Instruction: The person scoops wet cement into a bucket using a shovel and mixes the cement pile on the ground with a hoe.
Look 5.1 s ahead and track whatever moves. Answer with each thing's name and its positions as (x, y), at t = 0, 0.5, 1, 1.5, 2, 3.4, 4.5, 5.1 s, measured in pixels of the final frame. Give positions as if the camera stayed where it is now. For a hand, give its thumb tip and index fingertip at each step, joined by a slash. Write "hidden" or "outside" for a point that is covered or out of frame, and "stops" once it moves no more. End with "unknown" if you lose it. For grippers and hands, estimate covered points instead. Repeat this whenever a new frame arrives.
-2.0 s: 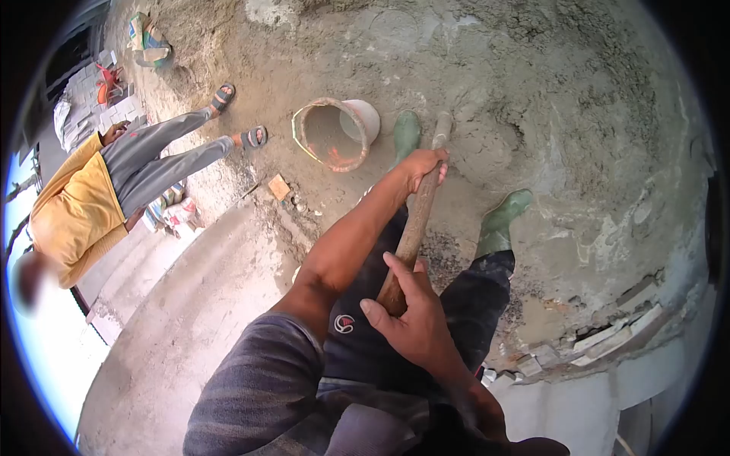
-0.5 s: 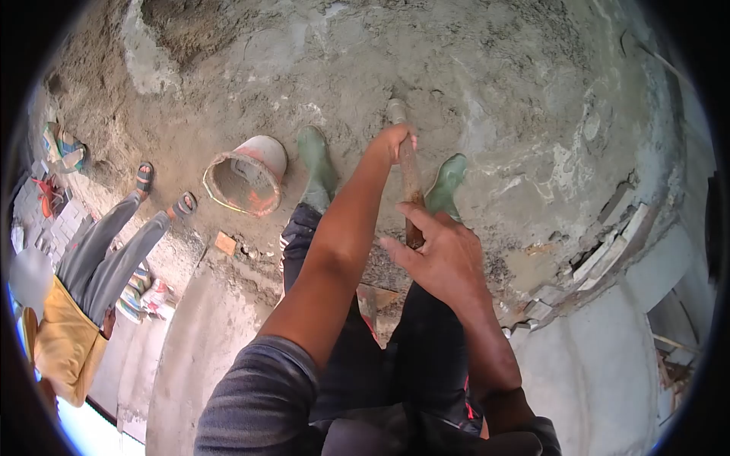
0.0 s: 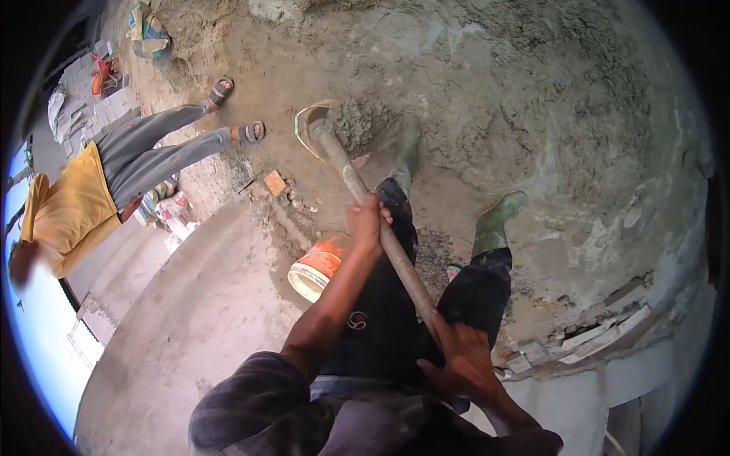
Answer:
wooden-handled hoe: (360, 194) (337, 110) (505, 157) (418, 204) (331, 193) (353, 209) (510, 125) (497, 110)
left hand: (377, 189)/(377, 195) (370, 110)/(364, 112) (505, 140)/(503, 143) (431, 193)/(428, 200) (388, 191)/(383, 192) (374, 212)/(375, 219) (404, 235)/(372, 210) (394, 229)/(378, 209)
right hand: (426, 352)/(437, 310) (450, 211)/(450, 184) (499, 226)/(511, 208) (408, 357)/(431, 310) (470, 246)/(469, 228) (443, 357)/(445, 320) (526, 152)/(531, 148) (510, 126)/(518, 125)

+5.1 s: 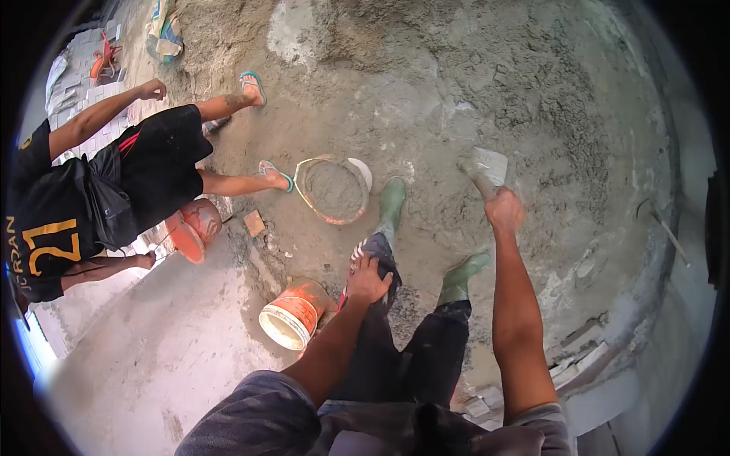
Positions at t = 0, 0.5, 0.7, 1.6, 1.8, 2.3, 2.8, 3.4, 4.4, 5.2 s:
wooden-handled hoe: (485, 184) (484, 179) (478, 178) (461, 165) (468, 171) (462, 169) (466, 166) (474, 160) (469, 163) (468, 164)
right hand: (493, 197)/(499, 196) (493, 174)/(496, 174) (486, 177)/(490, 177) (468, 152)/(474, 150) (478, 163)/(485, 163) stops

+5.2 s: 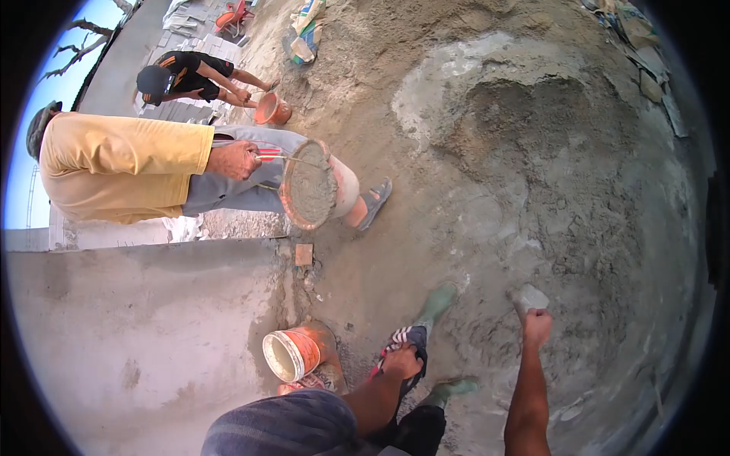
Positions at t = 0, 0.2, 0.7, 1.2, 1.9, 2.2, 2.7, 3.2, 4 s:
wooden-handled hoe: (522, 309) (521, 311) (522, 311) (521, 311) (522, 311) (523, 310) (522, 310) (539, 308) (526, 309)

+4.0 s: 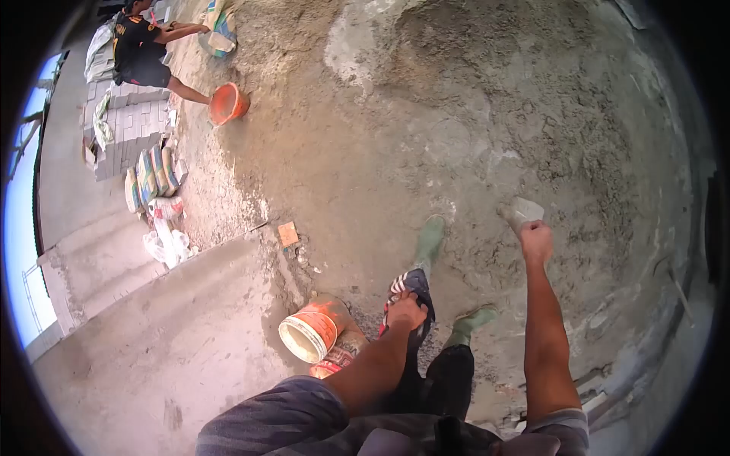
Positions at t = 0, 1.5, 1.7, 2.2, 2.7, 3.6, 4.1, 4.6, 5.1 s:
wooden-handled hoe: (517, 225) (512, 227) (513, 228) (513, 228) (512, 227) (520, 222) (528, 223) stops

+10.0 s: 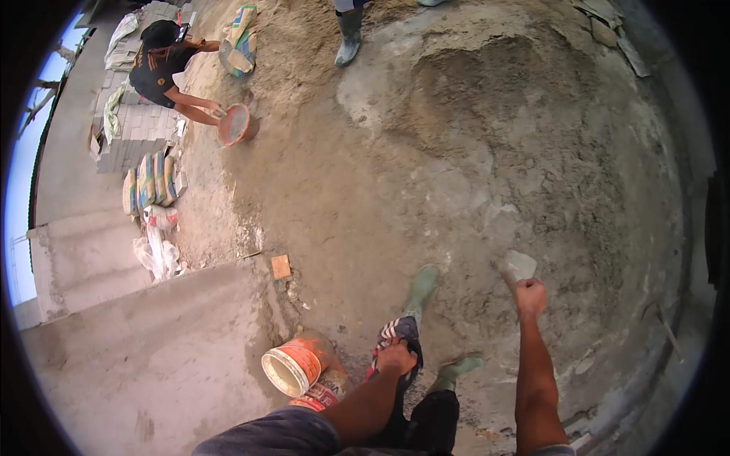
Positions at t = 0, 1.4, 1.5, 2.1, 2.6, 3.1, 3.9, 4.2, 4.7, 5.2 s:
wooden-handled hoe: (512, 280) (524, 278) (531, 280) (539, 291) (539, 295) (539, 299) (513, 286) stops
right hand: (523, 284)/(525, 286) (521, 285)/(521, 287) (521, 285)/(520, 287) (521, 300)/(521, 301) (521, 301)/(520, 302) (521, 302)/(521, 302) (523, 296)/(525, 296) stops

